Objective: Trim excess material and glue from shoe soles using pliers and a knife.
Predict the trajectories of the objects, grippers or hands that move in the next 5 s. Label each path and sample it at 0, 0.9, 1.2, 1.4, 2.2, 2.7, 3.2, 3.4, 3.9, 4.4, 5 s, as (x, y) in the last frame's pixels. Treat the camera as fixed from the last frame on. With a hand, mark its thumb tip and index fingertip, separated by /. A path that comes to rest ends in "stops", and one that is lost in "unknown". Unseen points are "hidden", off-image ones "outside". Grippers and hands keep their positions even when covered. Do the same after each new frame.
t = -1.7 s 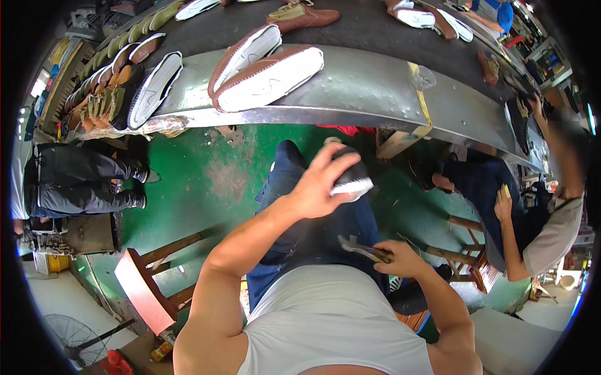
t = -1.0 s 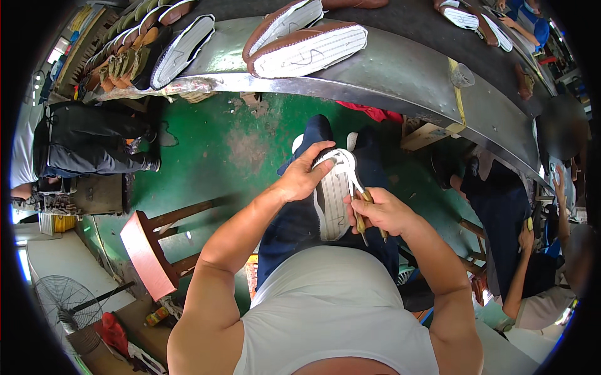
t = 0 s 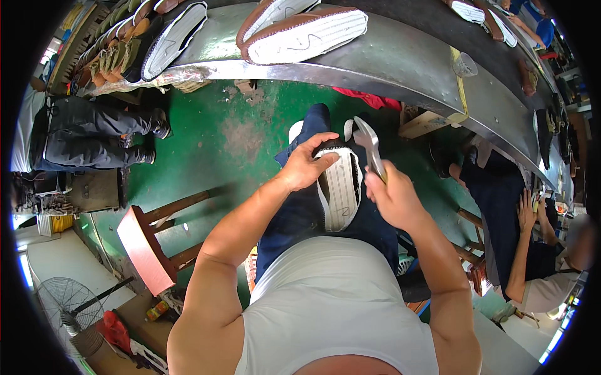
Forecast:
black leather shoe with white sole: (338, 187) (351, 183) (353, 182) (348, 181) (346, 187) (345, 187) (354, 184) (355, 187) (356, 181) (355, 180) (354, 166)
metal lasting pliers: (372, 152) (388, 192) (381, 190) (384, 181) (364, 169) (370, 163) (364, 210) (359, 207) (365, 193) (383, 163) (398, 200)
left hand: (335, 156)/(336, 136) (336, 202)/(344, 168) (347, 189)/(337, 162) (363, 148)/(348, 130) (358, 138)/(360, 138) (353, 159)/(357, 148) (332, 209)/(335, 171) (333, 212)/(331, 177) (332, 179)/(332, 169) (348, 195)/(356, 170) (349, 179)/(349, 140)
right hand: (368, 180)/(373, 183) (382, 212)/(384, 214) (383, 212)/(386, 213) (380, 196)/(376, 196) (373, 194)/(377, 191) (371, 176)/(377, 180) (380, 229)/(378, 205) (379, 224)/(378, 205) (376, 212)/(376, 196) (384, 188)/(386, 184) (388, 216)/(384, 210)

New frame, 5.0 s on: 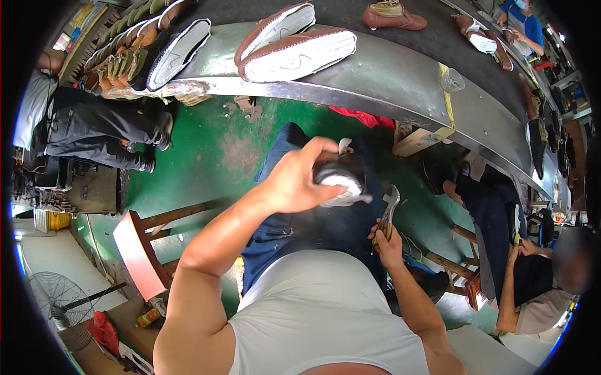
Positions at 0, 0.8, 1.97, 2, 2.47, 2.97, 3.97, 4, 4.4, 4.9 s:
black leather shoe with white sole: (340, 178) (350, 200) (347, 198) (347, 198) (347, 200) (342, 198) stops
metal lasting pliers: (388, 214) (369, 207) (360, 201) (360, 202) (374, 202) (366, 169) (356, 206) (356, 206) (347, 211) (349, 217)
left hand: (335, 190)/(336, 153) (336, 202)/(333, 195) (343, 172)/(348, 175) (345, 172)/(350, 174) (354, 177)/(354, 176) (352, 183)/(349, 178) (349, 178)/(348, 178) (350, 179)/(348, 179) (343, 180)/(343, 178) (345, 187)/(338, 177)
right hand: (378, 230)/(374, 224) (376, 229)/(376, 224) (354, 217)/(352, 224) (353, 217)/(351, 225) (382, 223)/(369, 223) (373, 181)/(374, 195) (370, 227)/(370, 199) (371, 225)/(371, 199) (355, 228)/(358, 223) (359, 235)/(363, 226)

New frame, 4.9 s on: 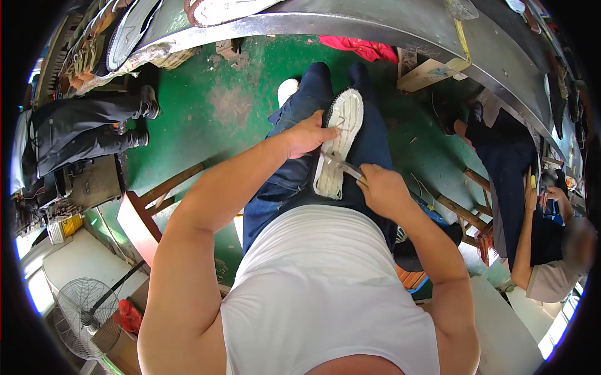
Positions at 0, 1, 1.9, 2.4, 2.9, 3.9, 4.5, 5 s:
black leather shoe with white sole: (337, 143) (340, 147) (357, 64) (355, 32) (357, 28) (364, 31) outside outside
metal lasting pliers: (347, 168) (367, 195) (359, 183) (354, 194) stops
brown leather shoe with white sole: (235, 10) (235, 10) (235, 10) (235, 10) (235, 10) (235, 10) outside outside
left hand: (341, 133)/(334, 121) (334, 182)/(314, 140) (312, 35)/(358, 47) (314, 8)/(375, 20) (312, 9)/(365, 8) (330, 31)/(373, 43) outside (252, 7)/outside
right hand: (361, 187)/(365, 177) (378, 215)/(382, 217) (366, 199)/(377, 193) (371, 121)/(403, 72) (346, 93)/(376, 18) (338, 106)/(394, 54) outside outside

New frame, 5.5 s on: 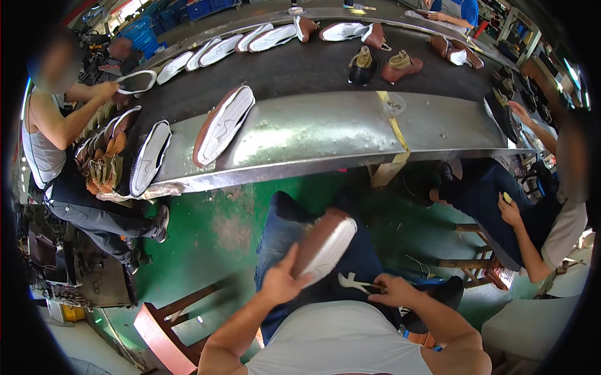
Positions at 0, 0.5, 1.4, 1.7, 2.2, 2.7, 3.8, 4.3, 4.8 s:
metal lasting pliers: (362, 285) (374, 257) (356, 251) (351, 244) (340, 237) (344, 236) (369, 270) (367, 273) (364, 297)
brown leather shoe with white sole: (324, 247) (329, 251) (329, 255) (329, 256) (325, 255) (327, 254) (328, 266) (331, 267) (342, 257)
left hand: (310, 275)/(290, 242) (333, 223)/(325, 199) (326, 230)/(322, 208) (324, 227)/(322, 211) (310, 230)/(313, 208) (317, 217)/(324, 208) (340, 293)/(341, 280) (340, 295)/(342, 273) (345, 284)/(335, 235)
right hand: (372, 297)/(376, 282) (373, 278)/(367, 272) (360, 269)/(353, 267) (351, 257)/(347, 261) (347, 250)/(348, 243) (351, 253)/(355, 247) (345, 275)/(349, 261) (342, 277)/(350, 261) (361, 250)/(348, 260)

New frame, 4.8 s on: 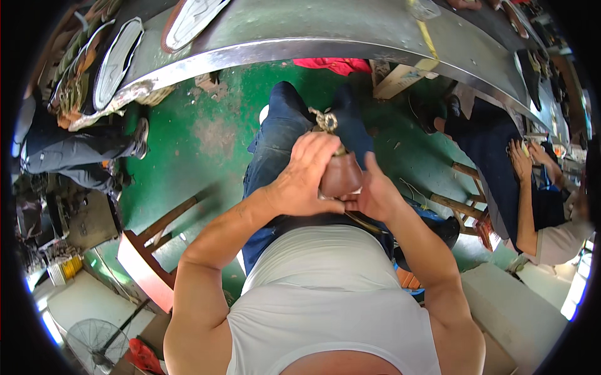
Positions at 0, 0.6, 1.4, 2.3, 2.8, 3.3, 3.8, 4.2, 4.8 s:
metal lasting pliers: (364, 223) (364, 223) (364, 223) (390, 197) (364, 152) (341, 182) (343, 164) (357, 138) (378, 176)
brown leather shoe with white sole: (339, 167) (336, 182) (334, 154) (319, 161) (324, 167) (330, 164) (331, 156) (331, 156) (322, 148)
left hand: (341, 202)/(336, 136) (321, 154)/(342, 156) (314, 148)/(322, 114) (306, 141)/(304, 145) (305, 182)/(320, 153) (314, 173)/(314, 156) (312, 163)/(309, 144) (325, 173)/(329, 146) (301, 180)/(296, 125)
right hand: (363, 162)/(345, 171) (355, 170)/(340, 181) (342, 188)/(343, 137) (391, 220)/(382, 209) (350, 169)/(354, 164) (361, 197)/(362, 182) (359, 180)/(362, 167) (357, 164)/(366, 162) (370, 194)/(367, 189)

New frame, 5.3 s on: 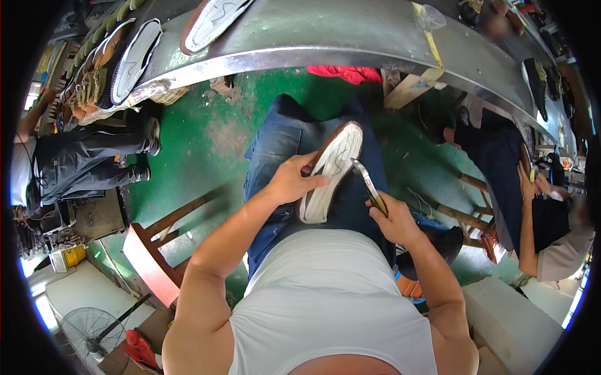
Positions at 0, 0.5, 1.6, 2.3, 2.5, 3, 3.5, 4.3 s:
metal lasting pliers: (370, 186) (354, 174) (341, 175) (373, 171) (339, 145) (360, 193) (342, 195) (365, 212)
left hand: (329, 176)/(325, 156) (326, 167)/(321, 165) (318, 152)/(325, 143) (329, 150)/(330, 148) (334, 152)/(332, 150) (334, 154)/(335, 148) (335, 155)/(337, 151) (334, 197)/(315, 161)
right hand: (373, 210)/(371, 196) (372, 195)/(371, 170) (341, 191)/(349, 198) (379, 186)/(374, 188) (354, 149)/(363, 158) (371, 206)/(371, 196) (354, 212)/(353, 201) (377, 229)/(380, 233)

